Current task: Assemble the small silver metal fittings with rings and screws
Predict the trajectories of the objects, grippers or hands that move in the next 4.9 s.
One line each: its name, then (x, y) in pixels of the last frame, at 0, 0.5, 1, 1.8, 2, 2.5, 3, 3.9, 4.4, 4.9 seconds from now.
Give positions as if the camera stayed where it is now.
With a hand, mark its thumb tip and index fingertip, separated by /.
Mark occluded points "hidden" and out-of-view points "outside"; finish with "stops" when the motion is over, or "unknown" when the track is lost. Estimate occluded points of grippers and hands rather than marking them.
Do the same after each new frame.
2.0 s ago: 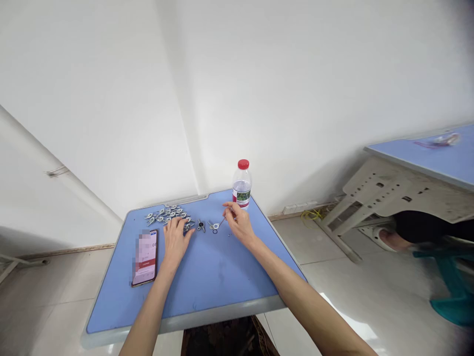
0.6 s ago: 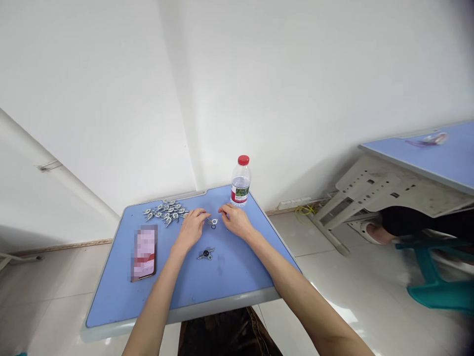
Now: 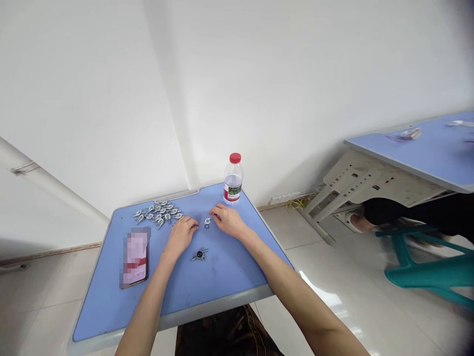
small silver metal insert: (200, 225) (198, 228) (199, 228) (201, 230) (200, 234) (201, 254) hidden hidden hidden hidden
left hand: (195, 227)/(199, 227) (191, 225)/(197, 223) (180, 219)/(185, 217) (197, 229)/(198, 233) (195, 236)/(194, 241) (195, 258)/(196, 265) (196, 259)/(198, 253) (198, 256)/(203, 248) (195, 257)/(201, 246) (198, 255)/(204, 250)
right hand: (216, 215)/(210, 214) (217, 216)/(211, 217) (212, 226)/(207, 228) (213, 215)/(210, 216) (210, 218)/(207, 219) (210, 219)/(207, 220) (208, 226)/(206, 227) (208, 237)/(211, 237) (215, 223)/(212, 224) (209, 250)/(210, 252)

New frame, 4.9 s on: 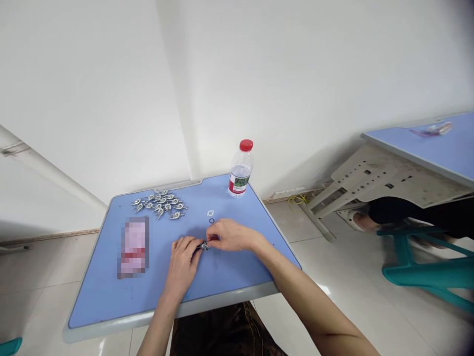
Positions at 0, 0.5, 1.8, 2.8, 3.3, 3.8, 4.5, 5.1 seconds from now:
silver metal fitting with black center: (204, 245) (204, 245) (203, 244) (203, 244) (203, 244) (203, 244) (194, 246) (195, 245)
small black ring: (212, 221) hidden (205, 243) hidden hidden hidden hidden hidden
left hand: (199, 248)/(205, 243) (197, 250)/(203, 239) (196, 248)/(202, 241) (196, 249)/(203, 242) (202, 249)/(203, 240) (203, 247)/(206, 242) (191, 250)/(195, 237) (191, 217)/(196, 211)
right hand: (211, 243)/(212, 245) (213, 220)/(210, 217) (213, 247)/(211, 251) (207, 233)/(203, 233) (221, 208)/(217, 209) (224, 208)/(221, 210) (213, 213)/(211, 212) (212, 215)/(211, 213)

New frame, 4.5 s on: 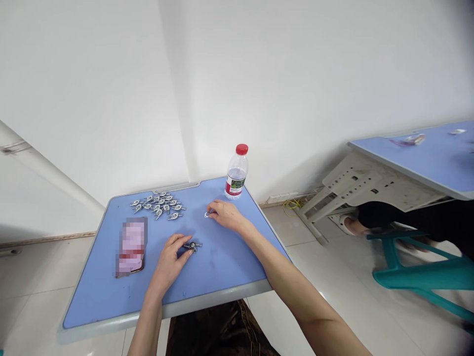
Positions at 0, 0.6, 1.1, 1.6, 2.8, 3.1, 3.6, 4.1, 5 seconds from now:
silver flat ring: (207, 215) (202, 216) (198, 218) (199, 222) (194, 243) (194, 243) hidden hidden hidden
left hand: (189, 249)/(193, 237) (189, 217)/(194, 211) (195, 216)/(195, 226) (197, 224)/(198, 231) (188, 218)/(189, 223) (186, 220)/(189, 223) (193, 254)/(193, 244) (193, 248)/(194, 245) (192, 249)/(194, 248)
right hand: (211, 214)/(208, 213) (209, 216)/(208, 214) (200, 215)/(198, 218) (203, 220)/(203, 224) (199, 241)/(197, 245) (201, 229)/(198, 231) (202, 239)/(196, 241) (202, 241)/(199, 244) (204, 246)/(206, 249)

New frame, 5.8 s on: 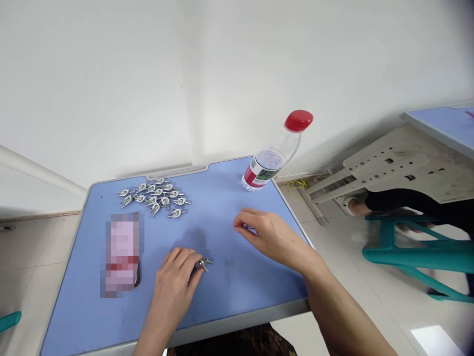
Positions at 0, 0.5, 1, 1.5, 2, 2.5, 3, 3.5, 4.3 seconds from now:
thin metal screwdriver: (248, 227) (250, 221) hidden hidden hidden hidden hidden hidden (247, 214)
right hand: (241, 226)/(239, 232) (246, 221)/(245, 226) (238, 224)/(236, 227) (209, 254)/(206, 258) (212, 256)/(209, 263) (219, 255)/(210, 259) (218, 259)/(209, 266) (220, 258)/(208, 263) (233, 212)/(221, 208)

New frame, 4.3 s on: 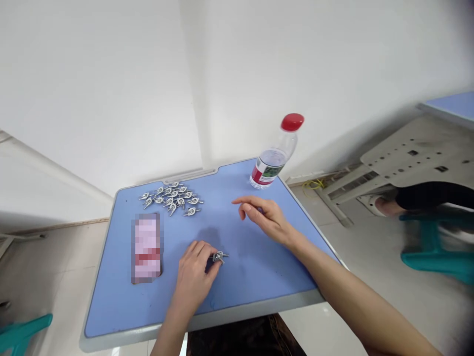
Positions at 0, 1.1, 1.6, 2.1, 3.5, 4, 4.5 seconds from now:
silver metal fitting with black center: (218, 256) (222, 235) (218, 238) stops
thin metal screwdriver: (257, 208) (242, 210) (228, 215) (222, 226) (219, 229) stops
left hand: (216, 259)/(218, 258) (222, 236)/(222, 236) (217, 241)/(215, 241) stops
right hand: (244, 206)/(233, 204) (241, 200)/(239, 195) (225, 210)/(221, 199) (224, 222)/(216, 213) (222, 227)/(214, 221) stops

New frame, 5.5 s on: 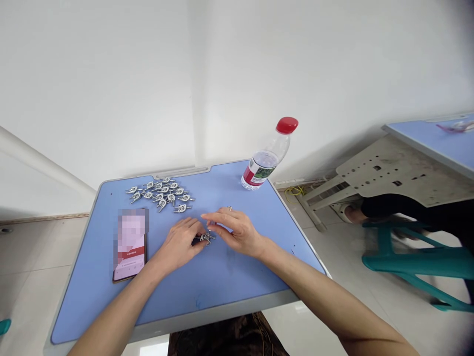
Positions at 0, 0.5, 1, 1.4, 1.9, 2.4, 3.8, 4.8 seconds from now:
right hand: (213, 225)/(202, 217) (215, 225)/(203, 218) (216, 222)/(203, 214) (215, 222)/(205, 215) (212, 227)/(205, 216) (214, 224)/(205, 216) (214, 224)/(205, 212) (219, 223)/(211, 210)

